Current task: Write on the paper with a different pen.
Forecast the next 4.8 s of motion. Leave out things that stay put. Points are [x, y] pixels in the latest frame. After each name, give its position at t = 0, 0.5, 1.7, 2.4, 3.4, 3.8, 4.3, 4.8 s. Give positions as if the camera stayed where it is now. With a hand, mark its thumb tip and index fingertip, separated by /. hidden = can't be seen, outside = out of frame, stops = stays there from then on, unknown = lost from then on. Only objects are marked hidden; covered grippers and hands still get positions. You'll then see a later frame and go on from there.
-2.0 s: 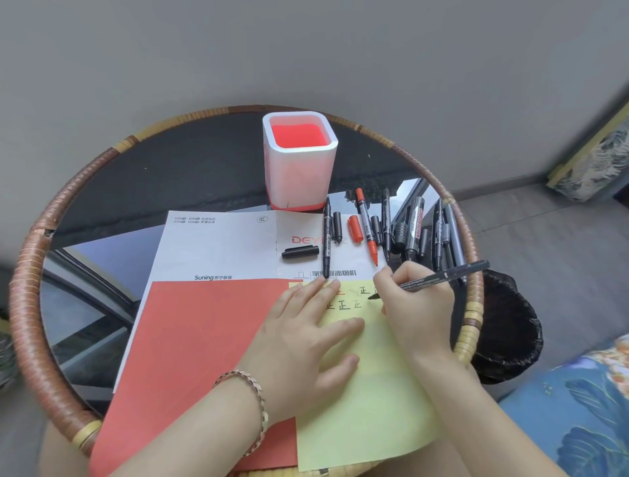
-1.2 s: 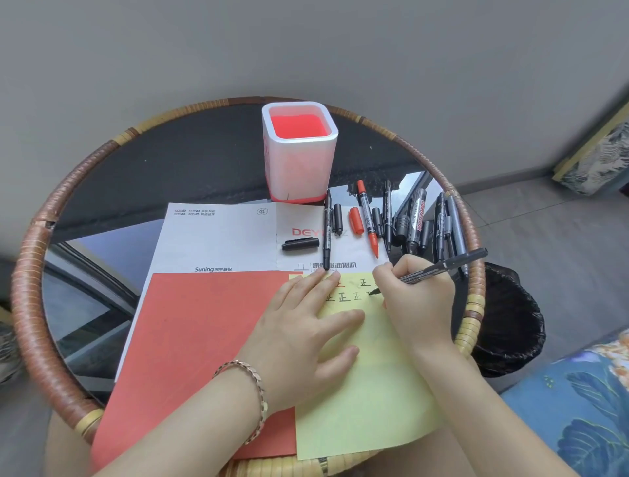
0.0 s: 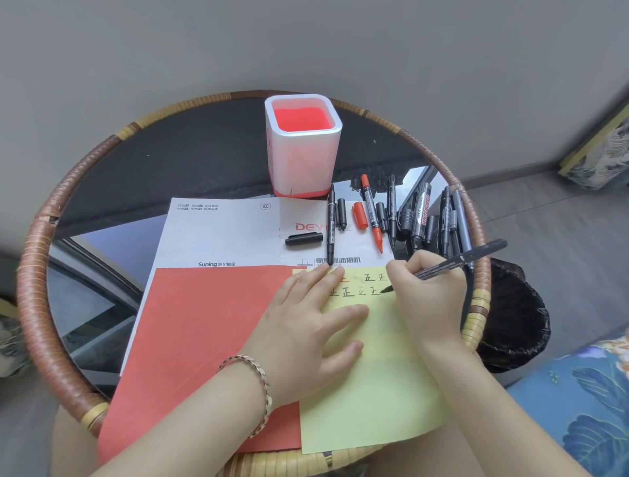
thin black twin-tip marker: [444, 267] [431, 271] [342, 219] stops
red twin-tip marker: [371, 213] [371, 213] [369, 212] [472, 245] [461, 267] stops
left hand: [355, 343]/[358, 318] [366, 340]/[365, 315] [364, 341]/[371, 320] stops
right hand: [395, 264]/[406, 289] [407, 230]/[399, 228] [361, 204]/[385, 214] [422, 225]/[409, 226] [402, 255]/[413, 284] [404, 257]/[415, 285] [402, 261]/[412, 285] [401, 262]/[414, 286]

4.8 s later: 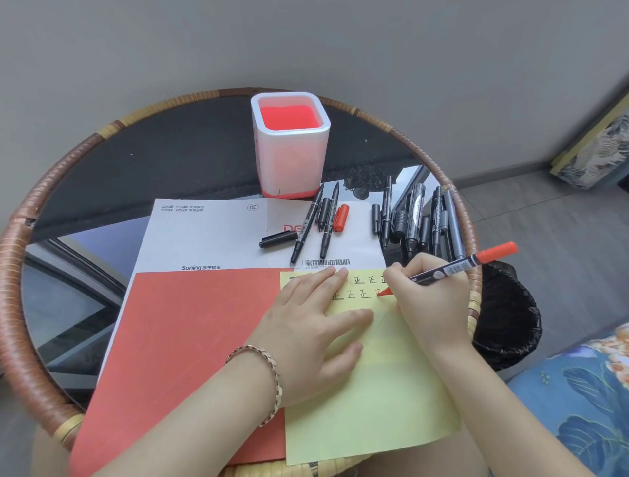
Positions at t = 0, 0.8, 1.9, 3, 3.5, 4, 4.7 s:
red twin-tip marker: [447, 269] [442, 269] [358, 222] stops
thin black twin-tip marker: [386, 213] [386, 213] [380, 210] [490, 249] [462, 271] [465, 264] [455, 270]
left hand: [355, 344]/[364, 320] [354, 343]/[364, 320] [352, 345]/[362, 322] [353, 344]/[364, 319] [358, 347]/[352, 331] [376, 349]/[384, 316] [376, 347]/[384, 317]
right hand: [391, 264]/[403, 289] [392, 236]/[401, 240] [381, 208]/[378, 204] [435, 228]/[445, 242] [400, 240]/[397, 251] [407, 254]/[417, 282] [400, 260]/[410, 286]

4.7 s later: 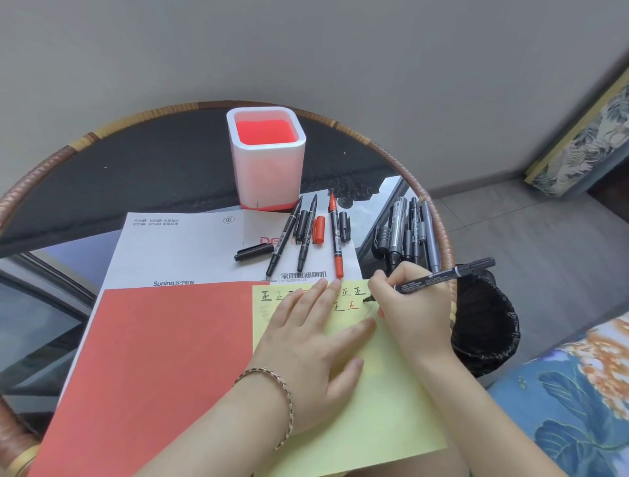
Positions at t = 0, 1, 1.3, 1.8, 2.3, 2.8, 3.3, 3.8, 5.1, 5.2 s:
thin black twin-tip marker: [429, 280] [434, 280] [432, 281] [434, 279] [422, 231] [357, 235] stops
thick whiteboard marker: [397, 232] [397, 232] [397, 232] [397, 232] [397, 232] [395, 232] [393, 233] [411, 217] [448, 281] [449, 281]
right hand: [377, 271]/[387, 297] [379, 275]/[393, 300] [379, 277]/[395, 302] [386, 281]/[399, 303] [402, 209]/[386, 201] [386, 219]/[359, 209] [388, 220]/[389, 214] [405, 225]/[396, 223] [394, 263]/[411, 292] [398, 263]/[415, 292]

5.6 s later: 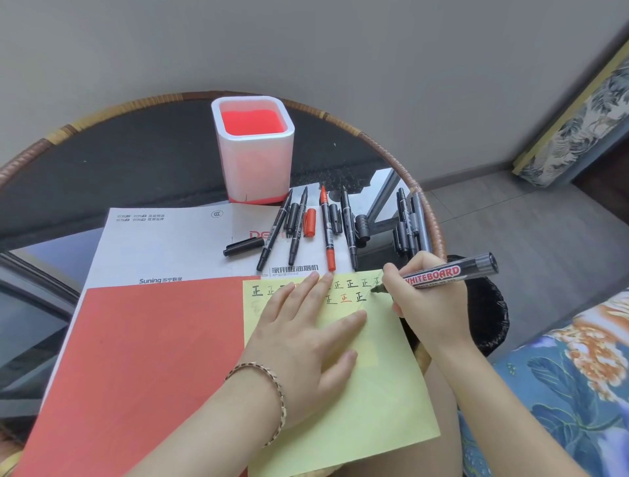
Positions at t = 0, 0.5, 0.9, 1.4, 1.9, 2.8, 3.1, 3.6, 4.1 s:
thick whiteboard marker: [437, 274] [436, 274] [442, 278] [468, 278] [413, 233] [376, 239] stops
slim black pen: [406, 224] [406, 224] [406, 224] [406, 224] [406, 224] [406, 224] [395, 217] [429, 229] [301, 304]
left hand: [347, 352]/[354, 323] [347, 352]/[355, 323] [347, 351]/[355, 323] [346, 352]/[352, 325] [345, 353]/[352, 325] [345, 356]/[352, 329] [343, 352]/[348, 329] [318, 351]/[321, 326] [281, 371]/[258, 301]
right hand: [386, 263]/[400, 285] [387, 265]/[399, 286] [395, 270]/[410, 292] [407, 254]/[427, 272] [388, 230]/[391, 207] [405, 217]/[405, 215] [402, 230]/[419, 239] [375, 214]/[385, 229] [292, 252]/[288, 283]

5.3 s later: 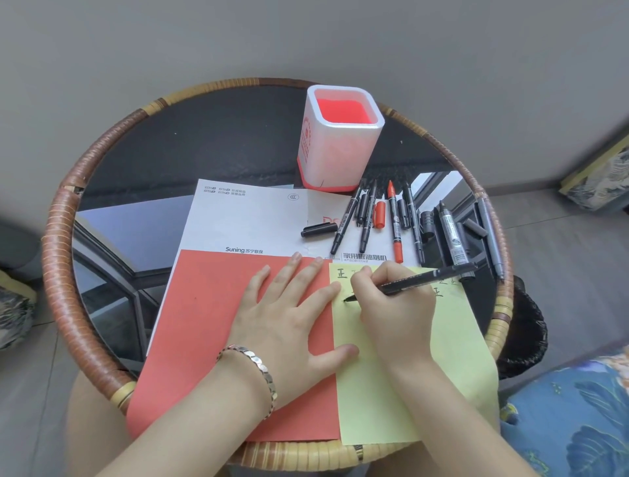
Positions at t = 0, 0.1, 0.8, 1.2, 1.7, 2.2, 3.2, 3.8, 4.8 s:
slim black pen: [412, 281] [413, 281] [414, 281] [410, 282] [421, 282] [455, 262] [480, 245] stops
gray pen: [490, 239] [490, 239] [490, 239] [490, 239] [490, 239] [490, 239] [491, 236] [478, 259] [437, 282]
left hand: [356, 346]/[334, 299] [356, 346]/[334, 299] [356, 347]/[334, 299] [355, 346]/[334, 299] [355, 346]/[334, 299] [364, 334]/[337, 302] [366, 332]/[346, 284] [369, 333]/[343, 289] [365, 336]/[346, 289]
right hand: [365, 270]/[373, 299] [367, 271]/[373, 297] [364, 280]/[373, 302] [361, 279]/[372, 304] [370, 277]/[382, 304] [421, 231]/[412, 224] [488, 237]/[494, 223] [426, 221]/[423, 242] [377, 268]/[387, 300]

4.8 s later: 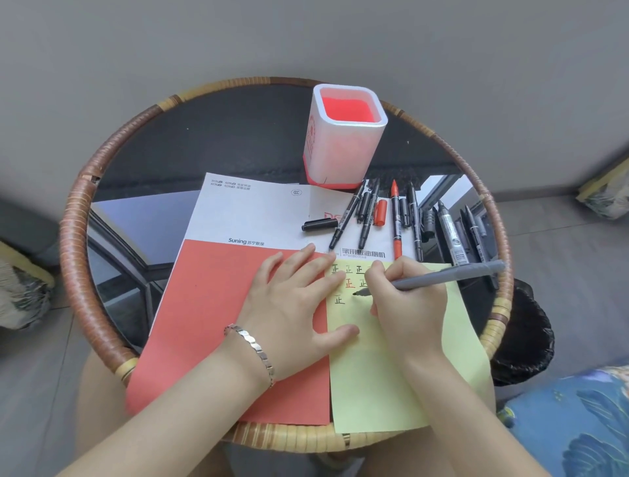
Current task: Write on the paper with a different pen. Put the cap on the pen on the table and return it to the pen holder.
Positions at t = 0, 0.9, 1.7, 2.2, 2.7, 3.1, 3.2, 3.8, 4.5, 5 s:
gray pen: [432, 278] [429, 279] [429, 279] [441, 280] [486, 249] [504, 231] [505, 231] [438, 270] [486, 241] [473, 246]
gray pen cap: [480, 224] [480, 224] [480, 224] [480, 224] [481, 226] [482, 227] [481, 227] [388, 232] [355, 237] [377, 253]
left hand: [358, 328]/[344, 283] [360, 328]/[345, 281] [359, 326]/[345, 281] [359, 326]/[343, 284] [362, 322]/[340, 289] [362, 323]/[341, 289] [361, 322]/[340, 287] [389, 236]/[392, 226] [347, 238]/[364, 236] [375, 254]/[394, 246]
right hand: [374, 263]/[383, 295] [374, 269]/[383, 296] [371, 274]/[382, 299] [383, 273]/[393, 298] [446, 224]/[436, 216] [483, 237]/[479, 222] [479, 236]/[481, 222] [383, 260]/[402, 238] [479, 203]/[434, 244] [437, 212]/[420, 246]

